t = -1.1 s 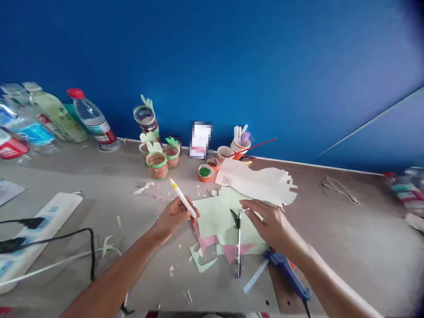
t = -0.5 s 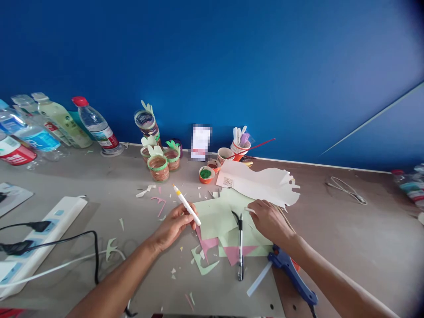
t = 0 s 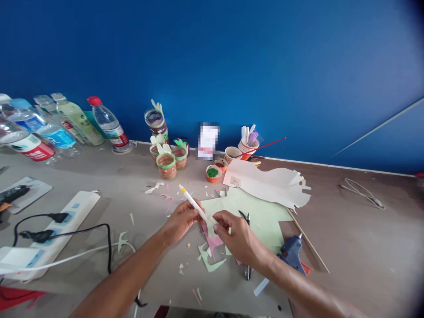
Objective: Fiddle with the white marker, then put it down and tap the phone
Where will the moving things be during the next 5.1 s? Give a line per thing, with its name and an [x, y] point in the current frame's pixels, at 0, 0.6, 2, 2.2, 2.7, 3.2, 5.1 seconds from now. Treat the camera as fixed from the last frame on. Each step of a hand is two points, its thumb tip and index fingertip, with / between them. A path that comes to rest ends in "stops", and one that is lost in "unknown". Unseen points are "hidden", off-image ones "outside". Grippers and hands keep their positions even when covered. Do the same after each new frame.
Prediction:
white marker with yellow band: [195, 205] [196, 206] [212, 197] [214, 200] [213, 200] [213, 202] [191, 205]
left hand: [200, 210]/[200, 212] [203, 210]/[202, 211] [200, 205]/[197, 216] [199, 209]/[197, 223] [202, 209]/[199, 221] [203, 210]/[200, 221] [190, 206]/[194, 215]
right hand: [218, 226]/[213, 227] [216, 228]/[213, 230] [229, 214]/[227, 218] [229, 215]/[227, 217] [226, 218]/[225, 221] [226, 219]/[226, 223] [197, 224]/[189, 245]

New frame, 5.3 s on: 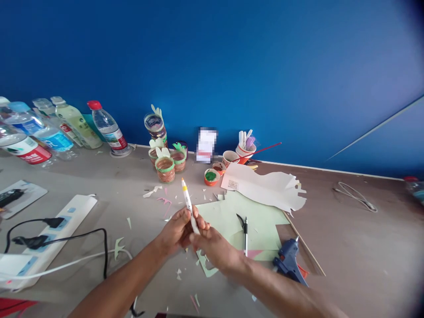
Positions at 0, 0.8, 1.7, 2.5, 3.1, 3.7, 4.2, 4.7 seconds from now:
white marker with yellow band: [190, 208] [208, 211] [208, 212] [208, 212] [228, 209] [218, 219] stops
left hand: [188, 208]/[192, 216] [201, 217]/[206, 228] [202, 216]/[206, 229] [202, 214]/[204, 229] [188, 203]/[204, 215] [189, 202]/[189, 203] [191, 208]/[193, 218] [183, 204]/[191, 211]
right hand: [187, 239]/[195, 253] [233, 190]/[227, 188] [226, 190]/[225, 192] [220, 197]/[220, 201] [243, 192]/[240, 195] [226, 196]/[223, 191] [253, 179]/[248, 183] unknown

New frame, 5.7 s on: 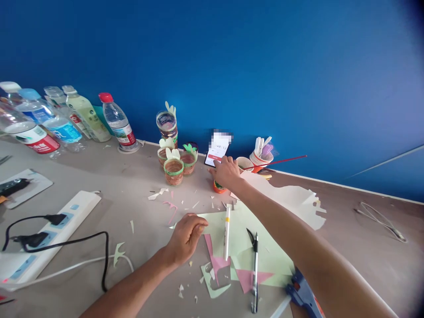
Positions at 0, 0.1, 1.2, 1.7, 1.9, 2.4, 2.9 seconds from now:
left hand: [201, 226]/[207, 227] [201, 227]/[207, 227] [203, 229]/[208, 231] [195, 222]/[202, 224] [188, 216]/[196, 219] [192, 219]/[199, 221] [200, 228]/[207, 229]
right hand: [209, 167]/[216, 164] [208, 167]/[215, 163] [208, 165]/[215, 160] [311, 144]/[285, 132] unknown

